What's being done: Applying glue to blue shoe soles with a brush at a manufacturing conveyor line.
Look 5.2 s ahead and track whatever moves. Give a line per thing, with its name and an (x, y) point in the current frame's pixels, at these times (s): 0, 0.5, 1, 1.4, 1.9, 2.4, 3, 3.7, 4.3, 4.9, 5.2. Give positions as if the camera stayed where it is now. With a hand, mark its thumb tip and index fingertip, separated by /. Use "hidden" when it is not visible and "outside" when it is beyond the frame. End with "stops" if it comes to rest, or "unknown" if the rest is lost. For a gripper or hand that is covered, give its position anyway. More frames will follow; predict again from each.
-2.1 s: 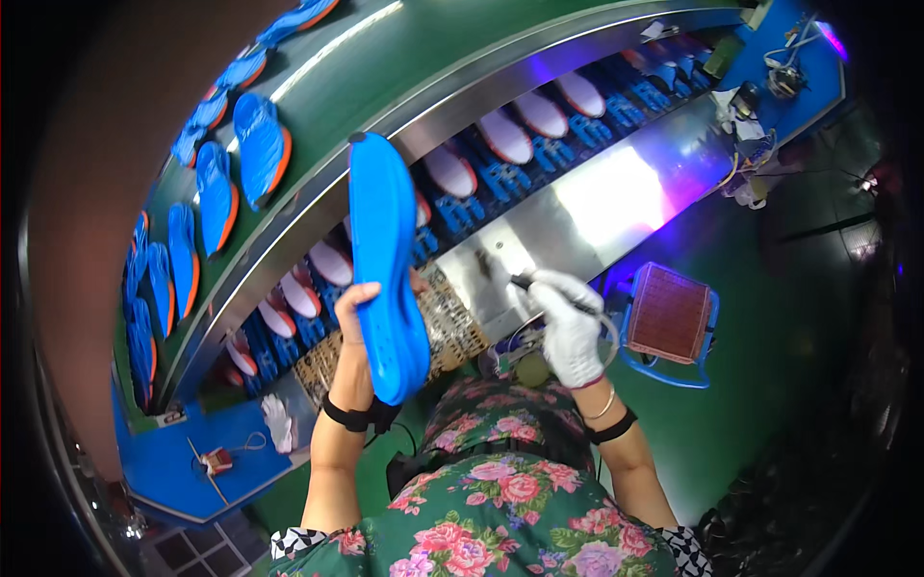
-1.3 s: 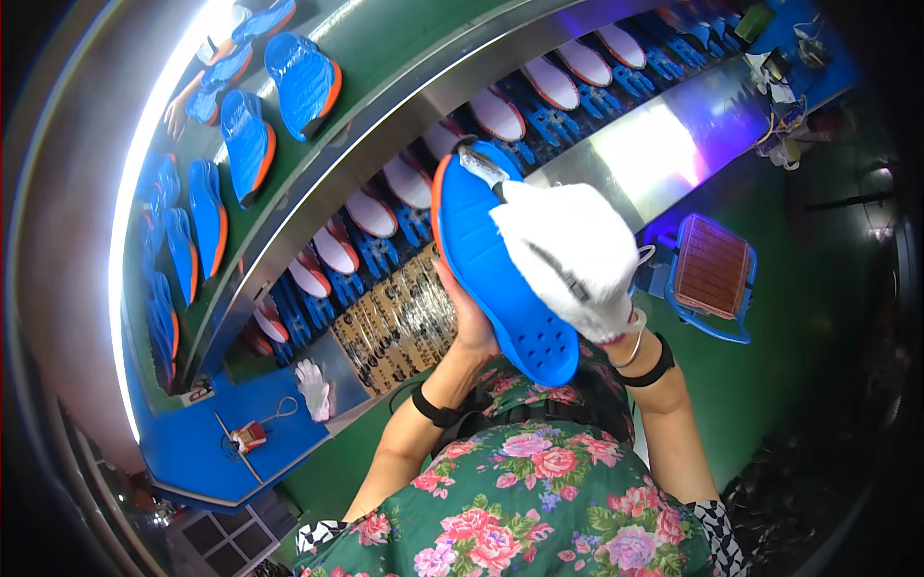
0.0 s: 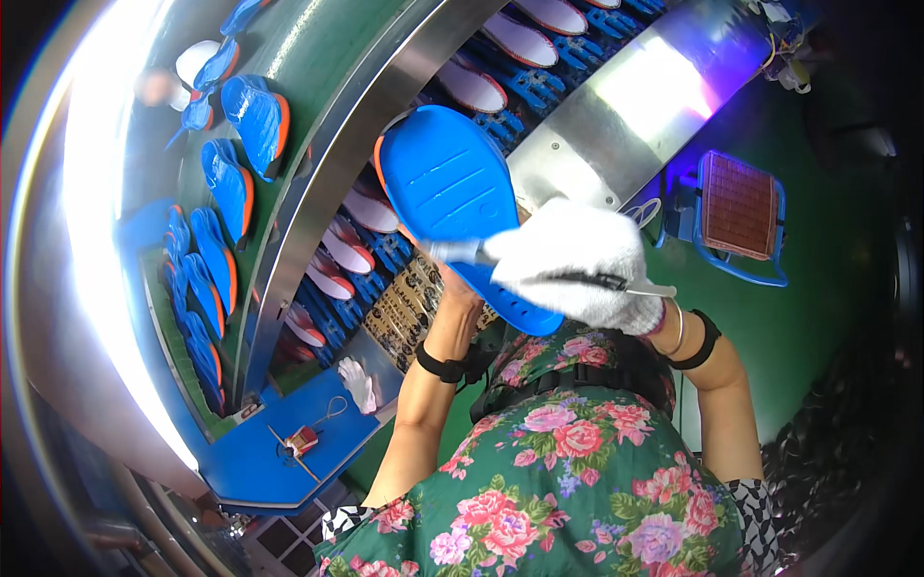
glue brush with black handle: (513, 260) (513, 284) (538, 286) (548, 288) (547, 324) (558, 294) (561, 114) (514, 172) (525, 209) (546, 216) (553, 240)
blue shoe sole with orange edge: (462, 224) (434, 214) (415, 216) (421, 210) (471, 185) (520, 181) (371, 109) (507, 218) (499, 212) (466, 192) (459, 180)
left hand: (397, 238)/(473, 201) (369, 246)/(487, 217) (388, 223)/(466, 208) (378, 223)/(451, 205) (374, 177)/(511, 157) (432, 138)/(519, 148) (333, 134)/(382, 78) (455, 251)/(525, 213) (459, 244)/(517, 213) (418, 216)/(503, 159) (414, 207)/(517, 150)
right hand: (518, 285)/(505, 274) (516, 310)/(500, 301) (535, 304)/(530, 284) (549, 308)/(541, 295) (545, 346)/(528, 338) (549, 312)/(537, 304) (587, 113)/(568, 90) (539, 212)/(513, 182) (542, 249)/(511, 222) (545, 252)/(532, 230) (554, 265)/(542, 245)

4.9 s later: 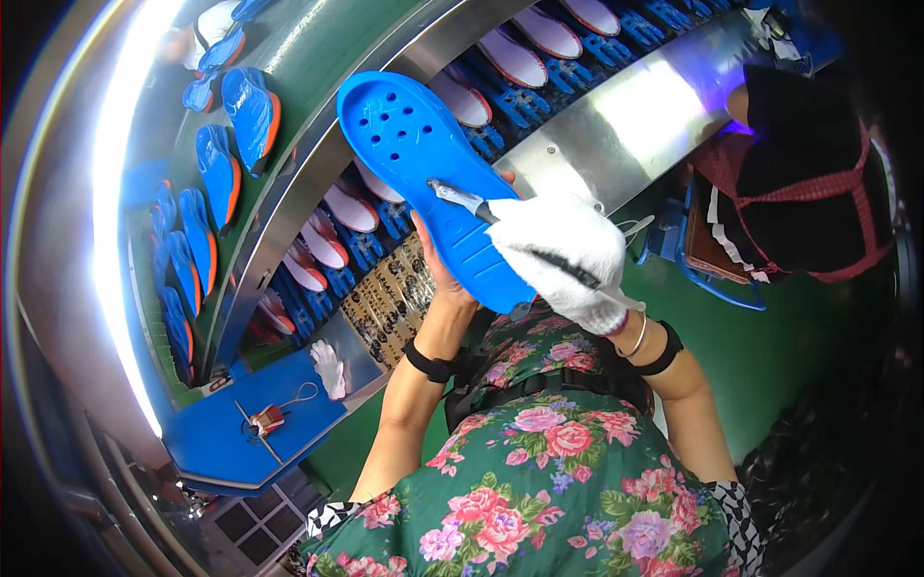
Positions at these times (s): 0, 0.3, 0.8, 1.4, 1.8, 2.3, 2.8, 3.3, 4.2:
glue brush with black handle: (508, 226) (512, 250) (525, 307) (540, 318) (542, 299) (547, 307) (534, 283) (622, 113) (602, 193)
blue shoe sole with orange edge: (440, 195) (435, 183) (450, 177) (481, 165) (537, 164) (557, 169) (540, 156) (534, 188) (321, 74)
left hand: (392, 214)/(481, 166) (388, 205)/(495, 158) (391, 206)/(493, 151) (409, 179)/(531, 157) (453, 167)/(549, 173) (476, 167)/(544, 176) (460, 154)/(544, 164) (485, 175)/(562, 182) (294, 96)/(334, 53)
right hand: (504, 261)/(492, 239) (511, 274)/(500, 254) (513, 330)/(501, 325) (535, 337)/(526, 331) (554, 333)/(518, 316) (549, 331)/(530, 321) (540, 310)/(531, 297) (609, 132)/(595, 112) (588, 200)/(584, 187)

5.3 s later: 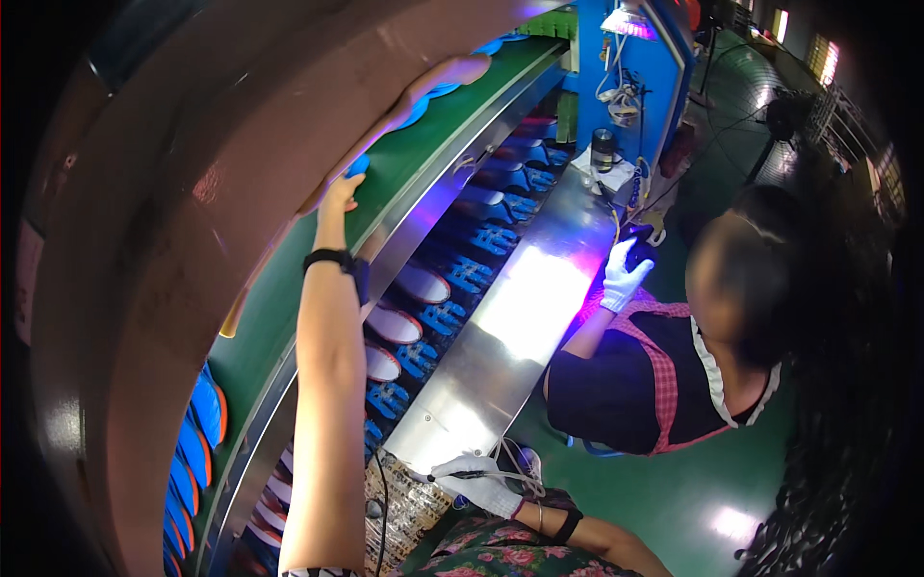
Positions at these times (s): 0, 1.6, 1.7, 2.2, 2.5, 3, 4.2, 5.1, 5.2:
glue brush with black handle: (455, 475) (355, 550) (344, 539) (344, 541) (352, 545) (365, 566) (379, 560) outside outside
blue shoe sole with orange edge: (355, 167) (373, 527) (374, 529) (378, 521) (369, 517) (360, 508) (320, 516) (347, 499) (353, 497)
left hand: (368, 175)/(347, 171) (319, 531)/(348, 498) (325, 536)/(357, 498) (328, 532)/(370, 494) (322, 527)/(366, 500) (320, 522)/(368, 492) (288, 530)/(345, 508) (288, 498)/(363, 475) (291, 495)/(368, 474)
right hand: (442, 483)/(438, 475) (366, 560)/(357, 556) (363, 559)/(349, 555) (359, 563)/(336, 560) (366, 563)/(346, 557) (375, 575)/(357, 575) outside/(374, 574) outside outside

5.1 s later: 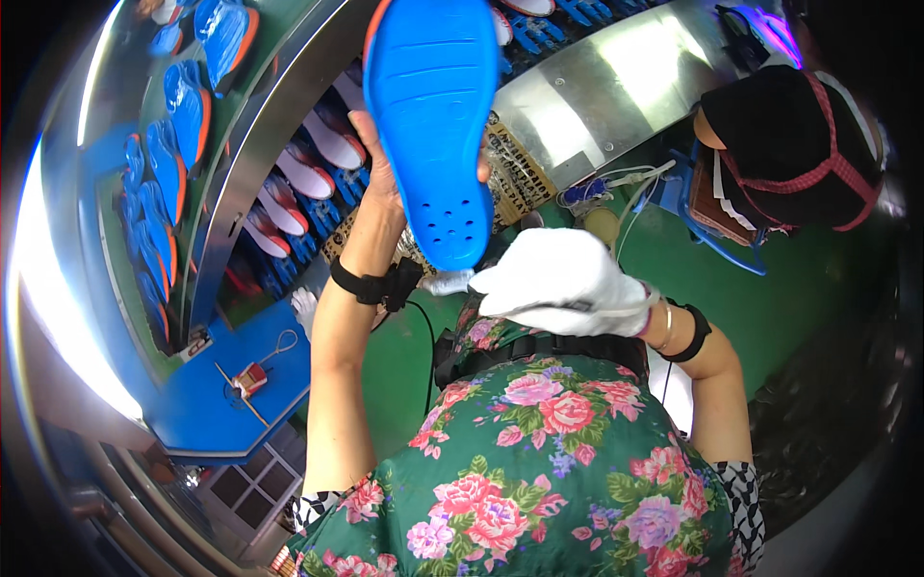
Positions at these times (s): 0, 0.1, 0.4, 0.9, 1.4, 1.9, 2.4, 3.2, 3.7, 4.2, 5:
glue brush with black handle: (505, 290) (509, 284) (504, 277) (560, 153) (578, 192) (542, 111) (528, 107) (512, 163) (529, 188) (515, 250) (522, 274)
blue shoe sole with orange edge: (433, 130) (446, 127) (483, 142) (500, 140) (505, 168) (497, 149) (486, 146) (447, 99) (434, 96) (434, 89) (484, 95)
left hand: (327, 122)/(473, 96) (334, 117)/(481, 97) (402, 100)/(495, 117) (484, 122)/(526, 118) (432, 163)/(508, 136) (419, 176)/(528, 142) (427, 175)/(500, 143) (394, 126)/(492, 80) (369, 119)/(482, 57) (361, 121)/(478, 66) (402, 94)/(507, 77)
right hand: (508, 307)/(483, 300) (514, 306)/(487, 300) (509, 297)/(484, 290) (569, 175)/(564, 159) (576, 205)/(575, 191) (553, 152)/(536, 119) (533, 169)/(510, 124) (518, 193)/(501, 166) (514, 233)/(504, 219) (514, 265)/(501, 257) (531, 289)/(512, 279)

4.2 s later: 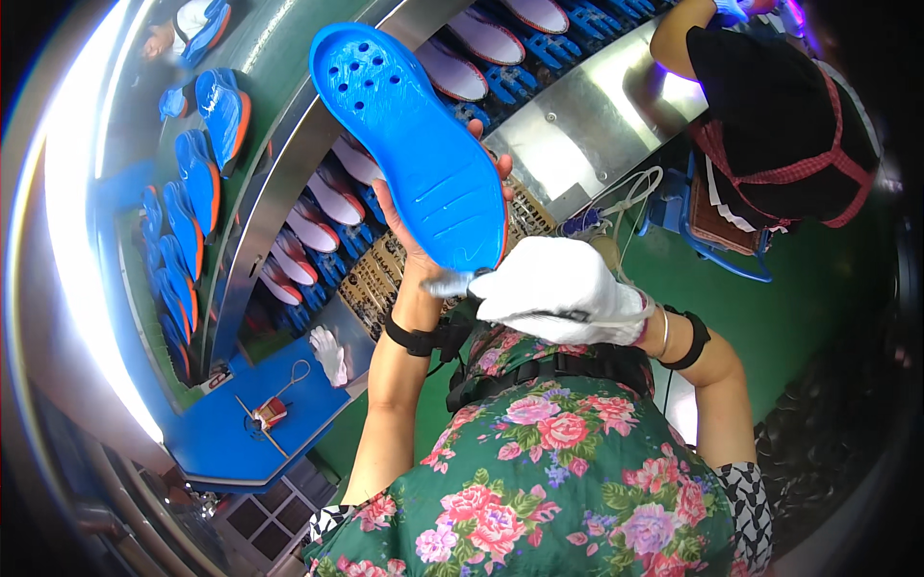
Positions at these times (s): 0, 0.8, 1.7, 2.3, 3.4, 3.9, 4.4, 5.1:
glue brush with black handle: (502, 294) (510, 315) (503, 265) (554, 94) (564, 206) (586, 199) (582, 184) (550, 157)
blue shoe sole with orange edge: (419, 151) (460, 155) (467, 142) (487, 159) (277, 91) (236, 60) stops
left hand: (358, 182)/(460, 120) (393, 154)/(488, 128) (410, 140)/(501, 127) (432, 167)/(513, 155) (246, 120)/(301, 50) outside unknown
right hand: (504, 307)/(489, 302) (521, 327)/(501, 321) (513, 293)/(502, 274) (547, 127)/(526, 111) (553, 214)/(547, 200) (579, 206)/(573, 194) (571, 186)/(566, 183) (530, 162)/(522, 154)

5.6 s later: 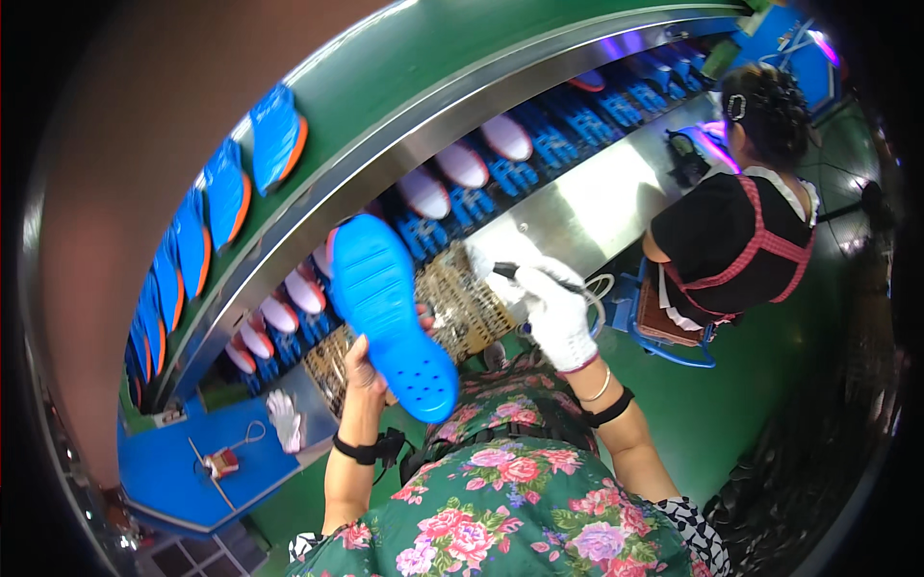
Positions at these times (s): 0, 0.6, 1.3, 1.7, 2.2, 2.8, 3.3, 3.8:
glue brush with black handle: (523, 274) (437, 283) (414, 323) (432, 318) (448, 321) (457, 330) (463, 373) (471, 362)
blue shoe sole with orange edge: (390, 317) (433, 323) (423, 309) (415, 301) (409, 296) (385, 282) (378, 274) (401, 265)
left hand: (358, 333)/(407, 297) (354, 315)/(418, 282) (355, 304)/(413, 266) (350, 303)/(397, 271) (337, 294)/(436, 269) (317, 289)/(417, 258) (311, 278)/(402, 250) (326, 239)/(431, 230)
right hand: (520, 285)/(513, 275) (438, 307)/(429, 287) (426, 338)/(401, 323) (445, 342)/(423, 326) (451, 353)/(432, 340) (460, 367)/(445, 354) (462, 394)/(446, 383) (473, 387)/(462, 376)

